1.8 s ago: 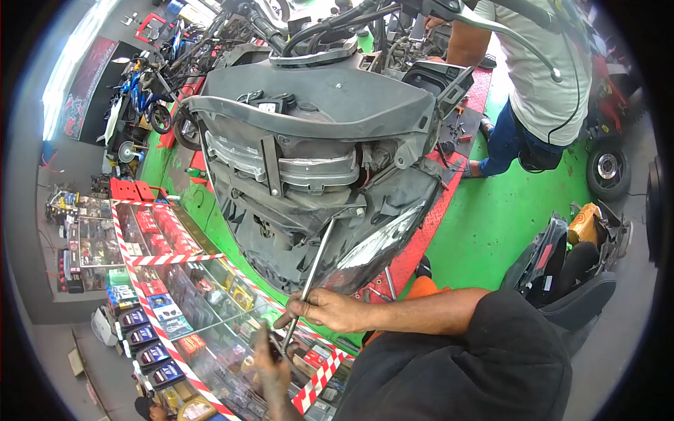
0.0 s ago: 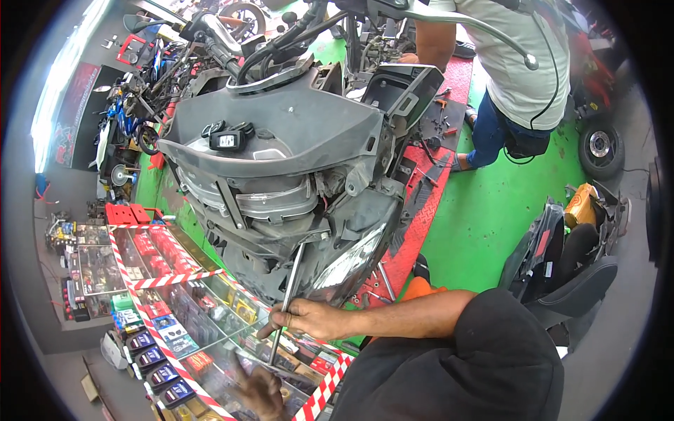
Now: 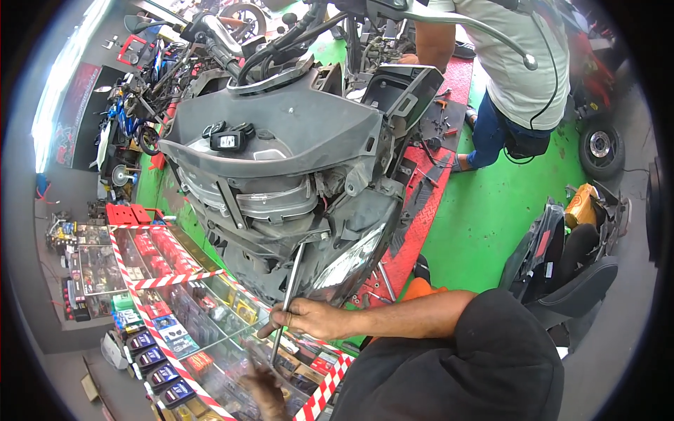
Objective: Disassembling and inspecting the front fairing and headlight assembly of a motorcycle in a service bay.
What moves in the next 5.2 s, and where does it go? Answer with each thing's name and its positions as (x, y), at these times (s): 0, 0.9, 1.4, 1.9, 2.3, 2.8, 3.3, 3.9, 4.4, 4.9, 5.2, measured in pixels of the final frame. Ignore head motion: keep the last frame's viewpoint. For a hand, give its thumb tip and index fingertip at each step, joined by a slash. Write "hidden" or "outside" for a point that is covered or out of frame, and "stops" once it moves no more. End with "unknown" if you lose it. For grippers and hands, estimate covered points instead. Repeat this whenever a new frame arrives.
steel T-handle socket wrench: (288, 300) (288, 301) (296, 294) (299, 287) (300, 292) (292, 314) (300, 324) (326, 318) (323, 335) (312, 335) (365, 305)
small metal bolt: hidden hidden hidden hidden hidden hidden hidden (295, 246) (282, 244) (316, 306) (328, 326)
left hand: (242, 383)/(267, 366) (261, 357)/(250, 345) (258, 362)/(285, 367) (306, 373)/(285, 347) (304, 350)/(274, 330) (279, 335)/(299, 332) (293, 344)/(309, 339) (312, 354)/(322, 338) (316, 385)/(327, 369) (316, 363)/(317, 355) (366, 328)/(366, 322)
right hand: (272, 318)/(265, 335) (278, 289)/(270, 313) (275, 342)/(272, 352) (280, 319)/(281, 329) (281, 304)/(275, 313) (327, 277)/(346, 246) (328, 248)/(347, 207) (312, 260)/(308, 240) (297, 261)/(281, 241) (272, 293)/(272, 283) (323, 320)/(325, 326)

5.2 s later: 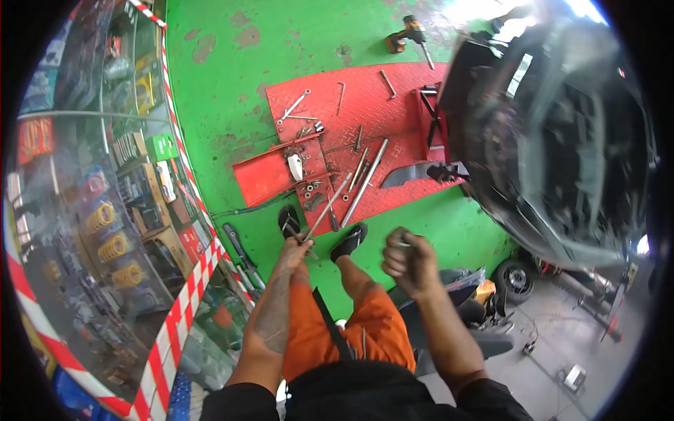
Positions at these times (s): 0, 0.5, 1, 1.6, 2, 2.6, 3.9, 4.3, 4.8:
steel T-handle socket wrench: (324, 212) (362, 177) (333, 145) (352, 169) (352, 169) (352, 169) hidden hidden hidden
black V-shaped headlight assembly: (511, 200) (511, 200) (511, 200) (511, 200) (541, 227) (545, 233) (464, 173) (513, 209) (521, 222)
small metal bolt: (404, 244) (315, 154) hidden hidden hidden hidden hidden hidden hidden
left hand: (308, 241)/(308, 232) (363, 209)/(364, 203) (364, 185)/(367, 185) (390, 163)/(374, 147) (493, 212)/(547, 249) (523, 207)/(571, 256) (448, 53)/(435, 26) (442, 43)/(438, 58) (429, 32)/(411, 45)
right hand: (410, 230)/(394, 239) (320, 157)/(319, 153) (317, 161)/(315, 150) (537, 229)/(550, 240) (563, 204)/(582, 235) (572, 205)/(586, 226) (524, 204)/(553, 205) (598, 255)/(586, 226) (598, 247)/(583, 229)

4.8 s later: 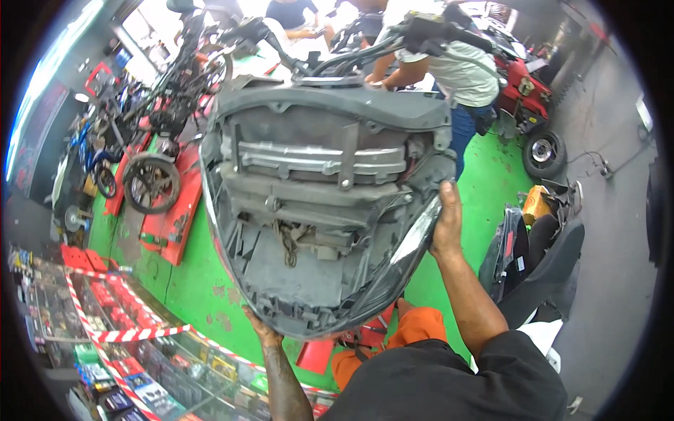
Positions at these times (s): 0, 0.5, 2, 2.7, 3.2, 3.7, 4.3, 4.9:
black V-shaped headlight assembly: (358, 300) (370, 300) (354, 303) (354, 302) (354, 280) (348, 272) (363, 262) (345, 261)
left hand: (242, 308)/(255, 290) (248, 307)/(266, 287) (231, 180)/(221, 157) (230, 188)/(215, 166) (233, 230)/(224, 210) (230, 256)/(230, 243) (246, 294)/(251, 261) (208, 289)/(218, 285)
right hand: (448, 186)/(440, 177) (461, 184)/(442, 173) (479, 171)/(460, 161) (473, 169)/(450, 160) (469, 171)/(444, 159) (446, 202)/(434, 181) (409, 293)/(417, 265) (375, 335)/(378, 310)

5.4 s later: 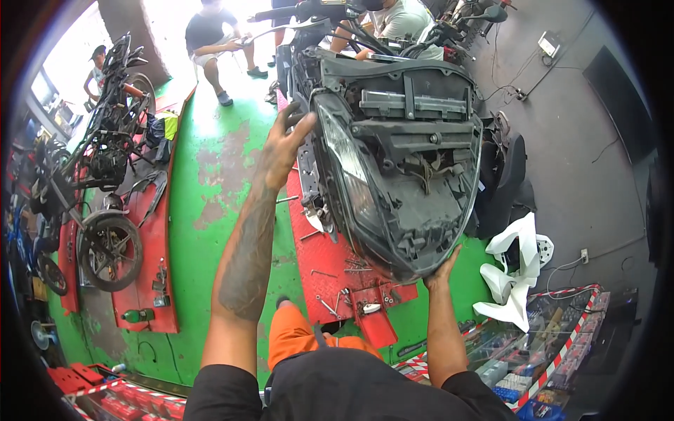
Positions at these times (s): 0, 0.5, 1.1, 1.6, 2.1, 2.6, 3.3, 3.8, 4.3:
black V-shaped headlight assembly: (374, 226) (352, 168) (364, 237) (369, 242) (368, 237) (341, 142) (338, 145) (338, 170) (373, 254)
left hand: (310, 119)/(299, 109) (326, 111)/(335, 110) (323, 125)/(329, 123) (328, 126)/(333, 121) (325, 118)/(331, 118) (323, 118)/(332, 117) (332, 99)/(340, 94) (327, 113)/(340, 110) (327, 132)/(338, 122)

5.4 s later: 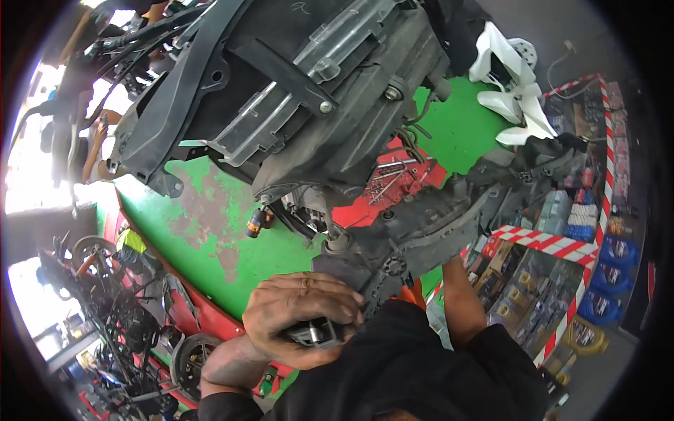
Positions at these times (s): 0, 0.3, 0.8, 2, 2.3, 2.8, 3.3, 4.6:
black V-shaped headlight assembly: (427, 232) (427, 235) (406, 236) (439, 209) (436, 203) (437, 200) (442, 199) (481, 224)
left hand: (340, 341)/(329, 317) (338, 324)/(340, 301) (342, 335)/(344, 300) (307, 185)/(289, 182) (314, 191)/(302, 185) (316, 176)/(304, 161) (310, 177)/(334, 171) (329, 273)/(333, 260)
right hand: (459, 215)/(440, 207) (464, 260)/(475, 245) (401, 259)/(414, 236) (430, 233)/(438, 204) (430, 226)/(433, 198) (428, 224)/(430, 199) (436, 220)/(432, 195) (470, 253)/(475, 227)

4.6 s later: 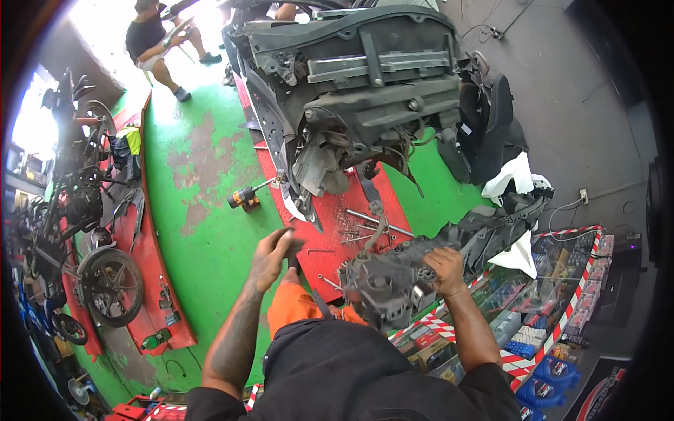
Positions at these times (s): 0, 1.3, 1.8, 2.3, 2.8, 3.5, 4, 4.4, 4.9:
black V-shaped headlight assembly: (432, 261) (245, 363) (168, 330) (132, 334) (135, 375) (97, 380) (85, 400) (66, 366) (54, 355)
left hand: (285, 235)/(293, 234) (240, 391)/(247, 391) (233, 393)/(241, 391) (227, 407)/(235, 403) (246, 411)/(255, 407) (159, 415)/(164, 410) (128, 408)/(130, 404) (94, 368)/(100, 369) (95, 380)/(100, 381)
right hand: (412, 282)/(426, 264) (230, 352)/(247, 344) (168, 305)/(174, 303) (113, 297)/(123, 295) (120, 365)/(125, 357) (93, 374)/(96, 375) (78, 394)/(78, 391) unknown

